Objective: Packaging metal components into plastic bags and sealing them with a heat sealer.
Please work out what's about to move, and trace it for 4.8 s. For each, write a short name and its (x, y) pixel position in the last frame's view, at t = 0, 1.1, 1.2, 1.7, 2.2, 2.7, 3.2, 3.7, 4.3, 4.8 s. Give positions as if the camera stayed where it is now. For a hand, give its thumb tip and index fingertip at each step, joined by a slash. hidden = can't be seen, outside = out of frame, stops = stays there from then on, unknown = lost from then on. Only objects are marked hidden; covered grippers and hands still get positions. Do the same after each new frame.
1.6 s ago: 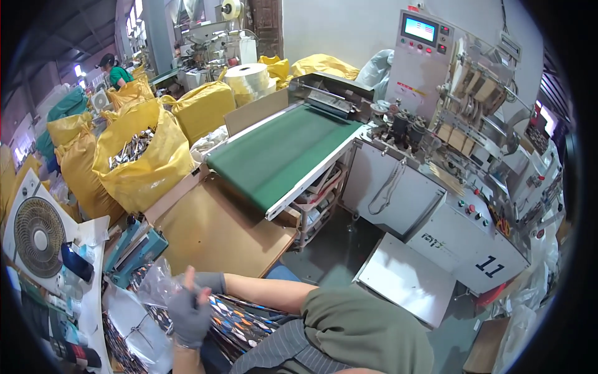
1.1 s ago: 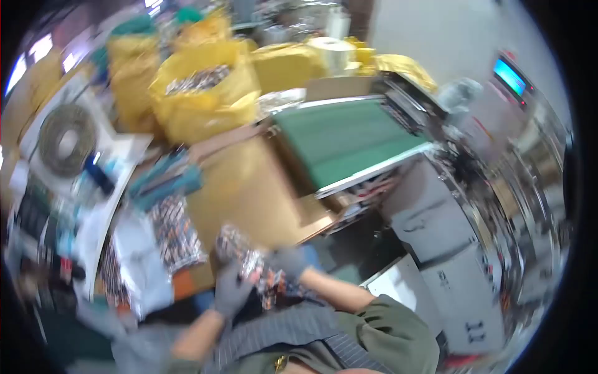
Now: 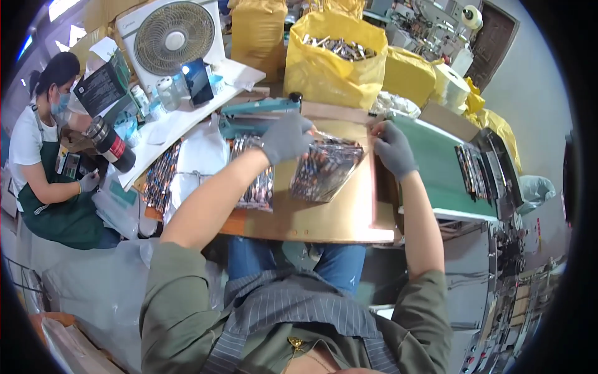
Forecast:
large translucent plastic bag: (107, 285) (107, 285) (107, 285) (107, 285) (107, 285) (107, 285) (138, 302) (151, 278) (151, 271) (151, 271)
clear bag of patterned wrapped sticks: (326, 168) (262, 164) (261, 163) (259, 165) (277, 169) (128, 226) (186, 290) hidden hidden hidden
clear bag of patterned wrapped sticks: (252, 178) (252, 178) (252, 178) (252, 178) (270, 185) (131, 245) (184, 290) hidden hidden hidden
left hand: (314, 134)/(312, 139) (259, 145)/(257, 148) (255, 148)/(241, 145) (250, 156)/(232, 162) (264, 191)/(258, 169) (115, 294)/(109, 303) (138, 331)/(152, 335) (126, 312)/(136, 320) (198, 195)/(192, 196) (261, 223)/(264, 223)
right hand: (372, 141)/(375, 131) (291, 107)/(298, 108) (292, 109)/(298, 111) (283, 121)/(300, 117) (284, 208)/(288, 181) (153, 247)/(142, 217) (183, 271)/(181, 267) (171, 224)/(154, 202) (310, 227)/(316, 208) (290, 233)/(292, 222)

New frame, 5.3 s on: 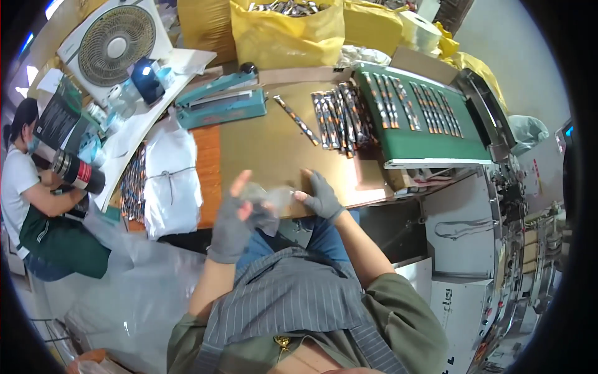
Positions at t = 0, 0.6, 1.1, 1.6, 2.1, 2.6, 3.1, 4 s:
small clear plastic bag: (266, 204) (220, 178) (262, 129) (262, 137) (241, 119) (294, 166) (312, 145) (269, 151)
bundle of patterned wrapped sticks: (341, 117) (341, 117) (321, 128) (315, 133) (287, 116) (290, 211) (308, 219) (269, 153)
left hand: (248, 200)/(258, 181) (260, 175)/(244, 157) (301, 108)/(289, 111) (300, 117)/(288, 115) (292, 141)/(281, 115) (275, 163)/(299, 160) (319, 151)/(323, 145) (256, 134)/(254, 130)
right hand: (298, 198)/(305, 174) (415, 102)/(434, 104) (316, 101)/(339, 94) (336, 104)/(347, 111) (295, 130)/(302, 102) (277, 159)/(287, 127) (318, 169)/(309, 152) (305, 146)/(312, 137)

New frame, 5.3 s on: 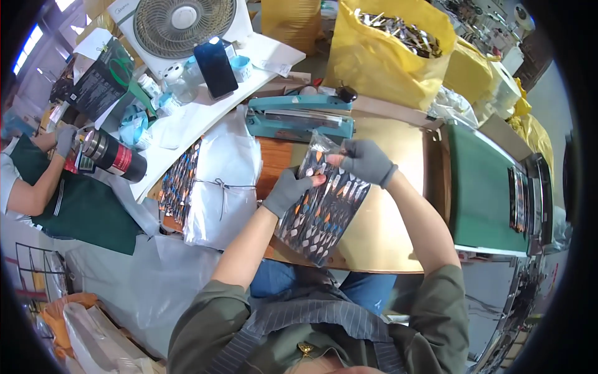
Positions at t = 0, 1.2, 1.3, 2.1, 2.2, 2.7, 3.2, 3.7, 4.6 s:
small clear plastic bag: (322, 206) (302, 167) (303, 168) (291, 177) stops
bundle of patterned wrapped sticks: (322, 210) (302, 167) (303, 168) (291, 177) stops
small clear plastic bag: hidden hidden hidden (290, 240) (302, 243) (313, 242) (323, 192) (287, 196) (318, 166)
bundle of patterned wrapped sticks: hidden hidden hidden hidden hidden (421, 244) (421, 244) (436, 177) (388, 197)
left hand: (324, 180)/(321, 175) (292, 158)/(287, 158) (290, 161)/(283, 159) (279, 223)/(285, 222) (311, 233)/(317, 233) (283, 259)/(292, 229) (371, 204)/(357, 186) (336, 196)/(320, 179) (367, 188)/(350, 162)
right hand: (335, 151)/(347, 157) (335, 116)/(341, 110) (341, 134)/(349, 124) (347, 251)/(349, 234) (320, 248)/(321, 237) (345, 240)/(350, 225) (343, 254)/(356, 230) (388, 173)/(418, 147) (385, 247)/(391, 240)

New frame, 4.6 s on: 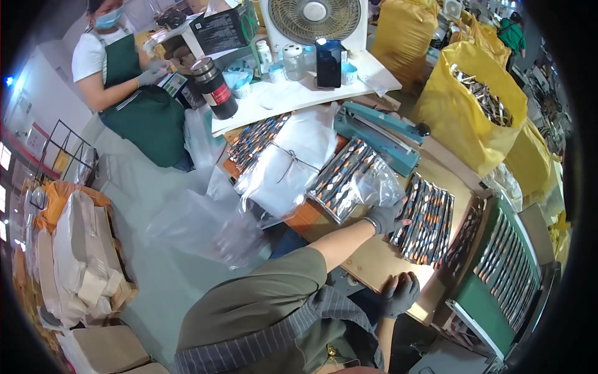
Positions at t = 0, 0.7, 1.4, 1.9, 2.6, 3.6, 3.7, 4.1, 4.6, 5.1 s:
small clear plastic bag: (377, 185) (369, 186) (376, 186) (380, 202) (389, 169) (374, 255) (366, 273) (402, 258) (433, 222) (420, 250)
bundle of patterned wrapped sticks: (425, 221) (459, 237) (460, 244) (462, 235) (463, 192) (300, 294) (316, 288) (351, 287) (419, 244) (429, 304)
left hand: (407, 223)/(403, 194) (398, 216)/(398, 193) (391, 213)/(393, 193) (423, 208)/(413, 199) (408, 242)/(422, 184) (343, 271)/(339, 262) (325, 306)/(318, 294) (399, 217)/(397, 211) (432, 185)/(423, 184) (429, 219)/(426, 222)
right hand: (397, 279)/(406, 276) (499, 282)/(511, 286) (495, 275)/(502, 266) (457, 219)/(468, 232) (410, 242)/(443, 200) (410, 266)/(382, 251) (390, 322)/(368, 319) (437, 259)/(435, 260) (482, 230)/(481, 233) (477, 241)/(489, 235)

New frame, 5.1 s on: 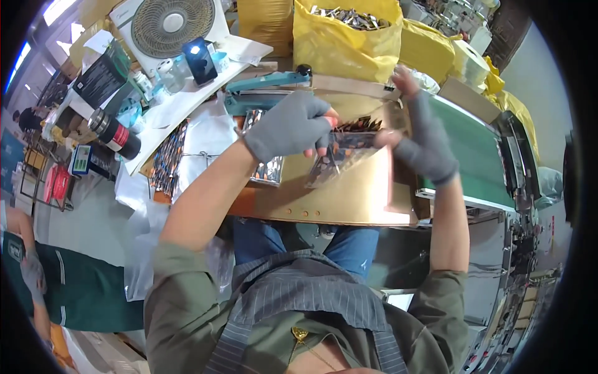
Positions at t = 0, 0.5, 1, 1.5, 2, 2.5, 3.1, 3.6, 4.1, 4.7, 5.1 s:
large translucent plastic bag: (154, 252) (154, 252) (154, 252) (154, 252) (154, 252) (182, 268) (155, 263) (176, 252) stops
small clear plastic bag: (266, 159) (266, 159) (266, 159) (266, 159) (271, 214) (121, 231) (184, 250) hidden hidden hidden hidden
bundle of patterned wrapped sticks: (266, 159) (266, 159) (266, 159) (266, 159) (271, 214) (121, 231) (184, 250) hidden hidden hidden hidden
small clear plastic bag: (346, 152) (299, 149) (272, 137) (272, 139) (265, 204) (115, 231) (182, 251) hidden hidden hidden hidden
bundle of patterned wrapped sticks: (346, 150) (299, 152) (272, 137) (272, 139) (265, 204) (115, 231) (182, 251) hidden hidden hidden hidden
patterned wrapped stick: hidden hidden hidden hidden hidden hidden hidden hidden hidden (490, 141) (387, 143)
patterned wrapped stick: hidden hidden hidden hidden hidden hidden hidden hidden hidden (490, 141) (387, 153)
left hand: (333, 123)/(336, 129) (301, 137)/(297, 130) (272, 121)/(266, 124) (266, 127)/(244, 125) (244, 200)/(243, 193) (187, 288)/(177, 275) (162, 294)/(156, 280) (157, 274)/(147, 263) (272, 199)/(272, 184) (307, 195)/(305, 181) (393, 164)/(392, 173)
right hand: (389, 113)/(400, 103) (321, 68)/(329, 71) (302, 82)/(308, 83) (300, 85)/(310, 88) (294, 211)/(285, 198) (132, 244)/(122, 222) (184, 245)/(177, 239) (202, 187)/(197, 167) (471, 154)/(471, 156) (486, 157)/(487, 160) (392, 191)/(380, 189)

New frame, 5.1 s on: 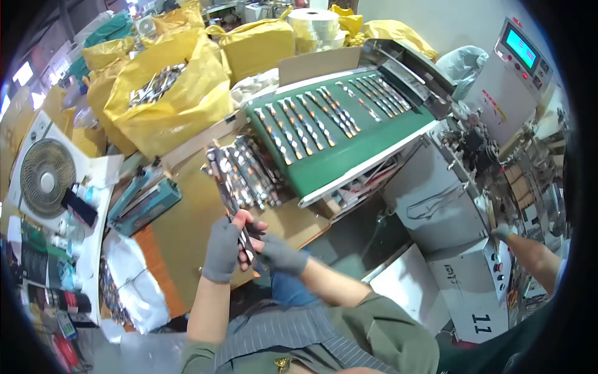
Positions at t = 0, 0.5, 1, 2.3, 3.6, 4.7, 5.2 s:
patterned wrapped stick: (227, 196) (178, 249) (179, 265) (203, 275) (207, 255) hidden hidden
patterned wrapped stick: (234, 206) (200, 254) (194, 277) (215, 287) hidden hidden hidden
left hand: (243, 212)/(254, 216) (192, 276)/(204, 274) (194, 291)/(211, 296) (204, 301)/(220, 315) (212, 262)/(212, 260) (117, 289)/(111, 287) (113, 286)/(108, 280)
right hand: (259, 237)/(249, 240) (196, 218)/(204, 229) (177, 238)/(180, 237) (200, 274)/(199, 275) (481, 217)/(489, 219) (315, 243)/(313, 242) (292, 239)/(291, 237)

